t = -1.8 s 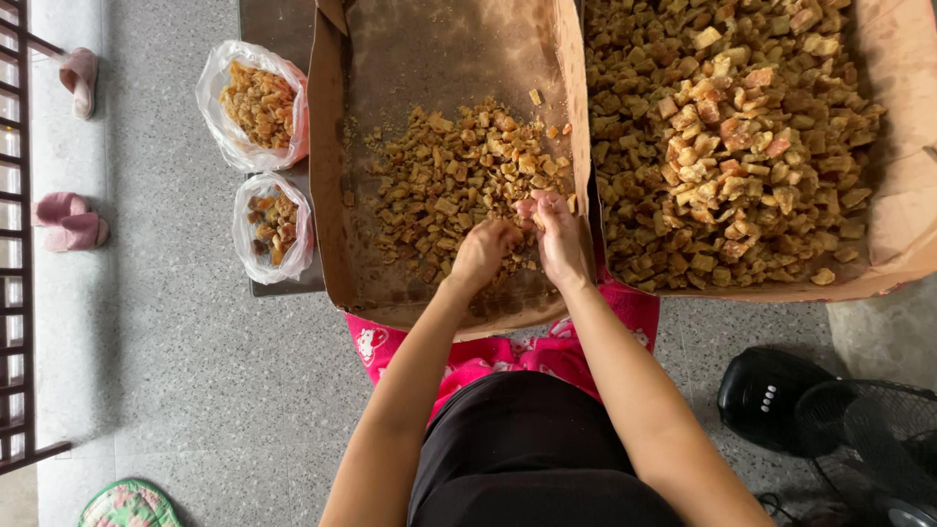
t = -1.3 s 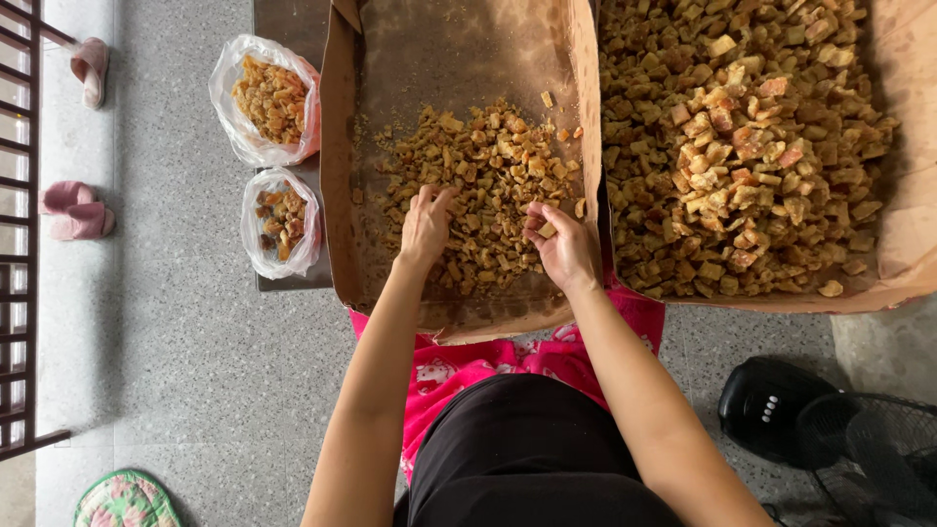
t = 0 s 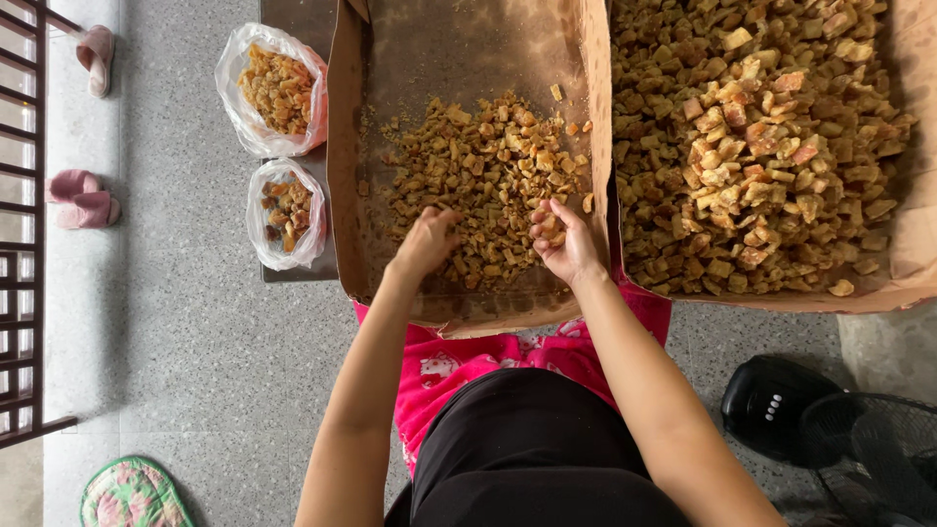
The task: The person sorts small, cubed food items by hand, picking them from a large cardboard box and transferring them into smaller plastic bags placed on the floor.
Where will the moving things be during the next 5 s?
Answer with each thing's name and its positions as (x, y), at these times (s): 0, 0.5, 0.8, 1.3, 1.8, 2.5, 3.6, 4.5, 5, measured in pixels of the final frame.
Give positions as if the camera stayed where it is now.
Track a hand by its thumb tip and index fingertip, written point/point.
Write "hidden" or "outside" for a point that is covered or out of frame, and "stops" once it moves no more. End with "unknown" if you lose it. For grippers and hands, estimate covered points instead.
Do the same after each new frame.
handful of golden fried food cubes: (550, 230) (541, 234) (525, 244) (529, 240) (552, 230) (550, 230) (542, 233) (536, 234) (548, 224)
left hand: (457, 236)/(457, 217) (456, 222)/(467, 216) (500, 228)/(498, 221) (490, 217)/(497, 213) (437, 200)/(442, 185) (440, 229)/(437, 219) (453, 254)/(461, 246) (529, 230)/(534, 206) (473, 280)/(468, 268)
right hand: (553, 201)/(544, 205) (545, 205)/(531, 208) (521, 222)/(508, 219) (537, 207)/(515, 206) (568, 194)/(540, 210) (552, 198)/(537, 203) (543, 204)/(538, 206) (559, 195)/(526, 204) (564, 191)/(546, 201)

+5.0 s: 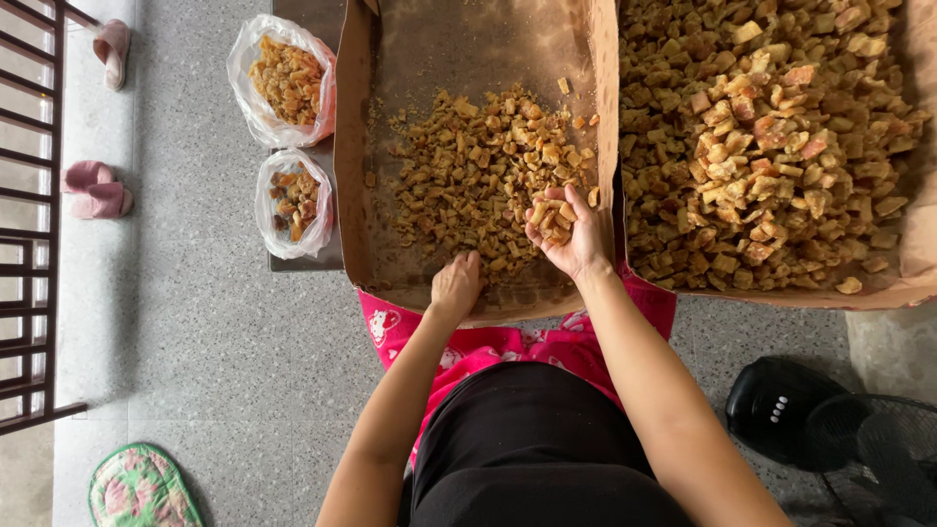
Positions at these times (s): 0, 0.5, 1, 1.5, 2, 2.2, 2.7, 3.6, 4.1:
handful of golden fried food cubes: (553, 220) (553, 219) (551, 218) (549, 218) (548, 217) (549, 217) (548, 218) (551, 219) (738, 49)
left hand: (477, 275)/(471, 263) (475, 257)/(489, 239) (418, 220)/(423, 208) (435, 242)/(427, 232) (442, 263)/(433, 249) (434, 256)/(424, 251) (436, 235)/(437, 226) (529, 202)/(530, 185) (392, 217)/(386, 205)
right hand: (569, 186)/(552, 196) (569, 187)/(553, 195) (568, 185)/(551, 193) (566, 186)/(549, 194) (568, 187)/(547, 194) (568, 186)/(546, 191) (568, 186)/(546, 192) (575, 187)/(549, 193) (840, 3)/(810, 30)

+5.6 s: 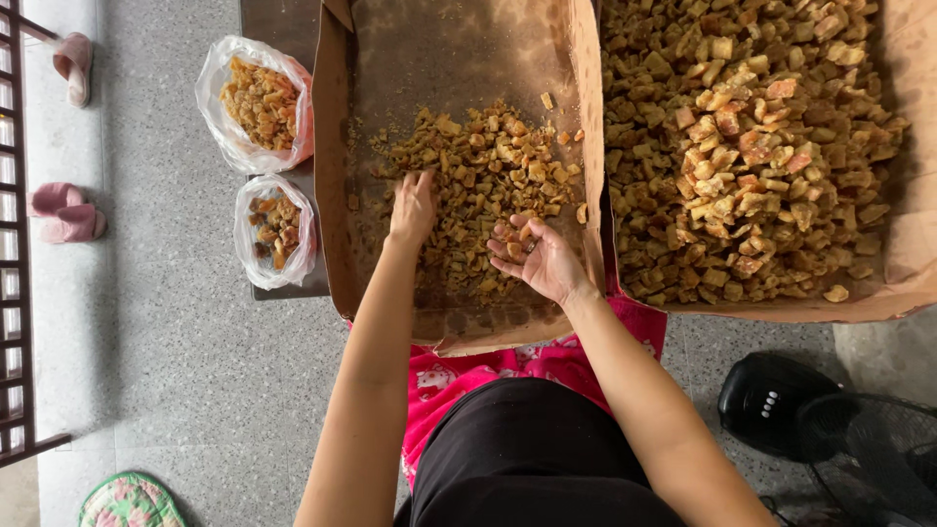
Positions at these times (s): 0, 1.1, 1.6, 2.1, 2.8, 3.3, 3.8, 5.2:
handful of golden fried food cubes: (514, 242) (536, 247) (540, 254) (534, 246) (526, 235) stops
left hand: (430, 197)/(430, 171) (401, 183)/(400, 163) (430, 209)/(427, 193) (396, 195)/(405, 184) (483, 184)/(490, 170) (468, 182)/(473, 154) (461, 192)/(467, 170) (511, 218)/(521, 203)
right hand: (533, 222)/(514, 221) (539, 219)/(529, 231) (532, 225)/(537, 242) (559, 203)/(560, 181) (536, 206)/(519, 216) (534, 213)/(520, 221) (545, 206)/(518, 207) (549, 206)/(523, 208)

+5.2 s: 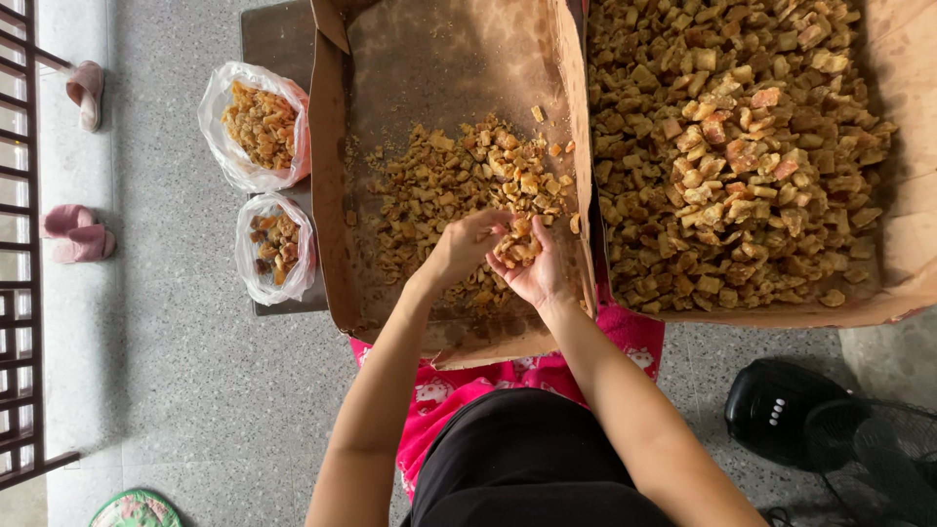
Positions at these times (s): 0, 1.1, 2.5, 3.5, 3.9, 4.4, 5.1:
handful of golden fried food cubes: hidden hidden (505, 271) (525, 259) (522, 258) stops
left hand: (501, 232)/(511, 217) (412, 251)/(415, 234) (485, 246)/(488, 231) (400, 269)/(398, 249) (389, 262)/(392, 240) (393, 244)/(390, 234) (506, 254)/(522, 236)
right hand: (539, 219)/(515, 221) (628, 131)/(639, 123) (518, 229)/(483, 241) (533, 225)/(519, 233) (529, 225)/(518, 233) (528, 227)/(516, 233) (528, 224)/(505, 239)

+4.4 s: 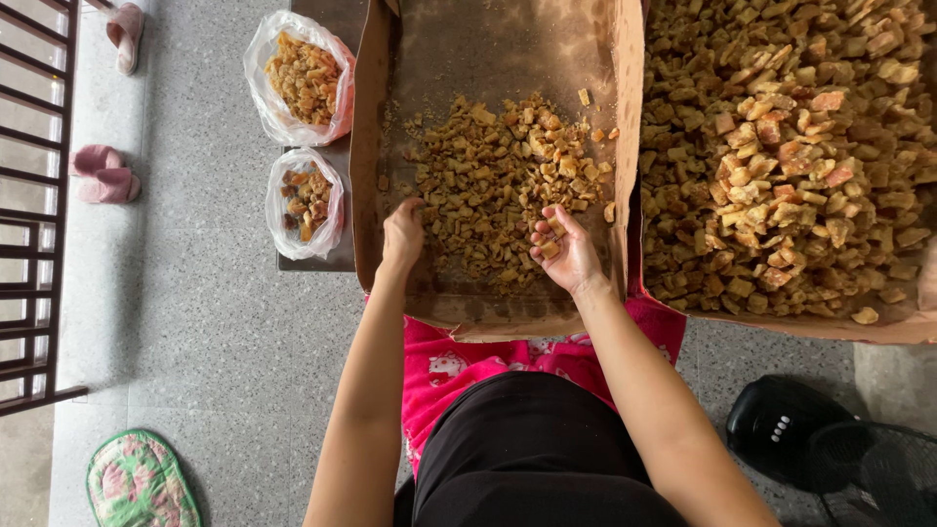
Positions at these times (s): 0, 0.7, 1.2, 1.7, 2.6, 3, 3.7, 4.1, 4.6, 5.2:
handful of golden fried food cubes: (550, 240) (544, 236) (551, 228) (550, 228) (547, 236) (668, 151) hidden hidden hidden hidden
left hand: (419, 212)/(417, 201) (538, 230)/(556, 214) (446, 249)/(430, 231) (455, 242)/(439, 234) (510, 225)/(518, 211) (412, 227)/(410, 211) (485, 240)/(487, 232) (412, 191)/(428, 175) (447, 218)/(451, 205) (418, 195)/(418, 186)
right hand: (561, 206)/(548, 212) (562, 203)/(536, 216) (558, 205)/(544, 202) (558, 205)/(545, 202) (555, 207)/(546, 211) (678, 113)/(680, 116) (518, 213)/(505, 219) (535, 226)/(529, 227) (529, 219)/(510, 221) (532, 225)/(522, 231)

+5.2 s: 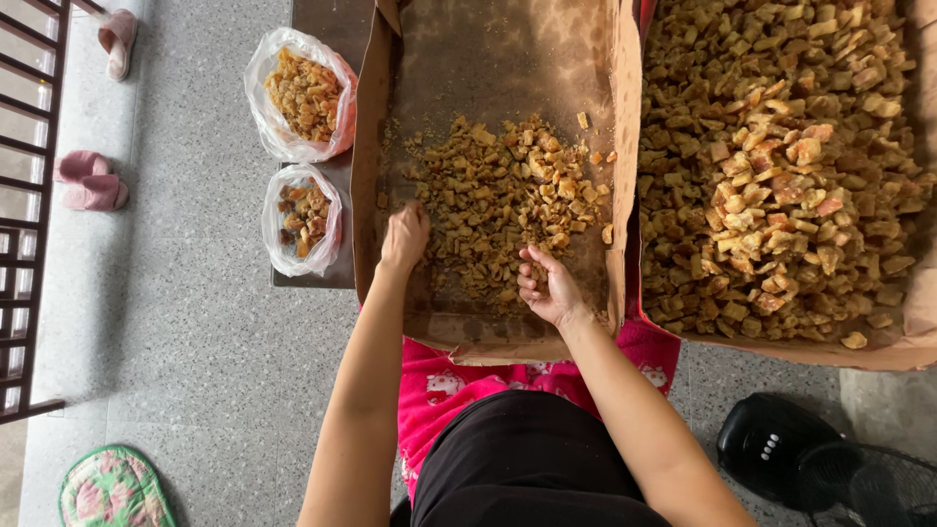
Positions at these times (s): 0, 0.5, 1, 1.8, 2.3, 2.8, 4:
left hand: (420, 214)/(420, 206) (452, 197)/(453, 181) (496, 246)/(502, 226) (501, 270)/(494, 238) (422, 214)/(423, 203) (462, 223)/(458, 207) (496, 237)/(499, 243)

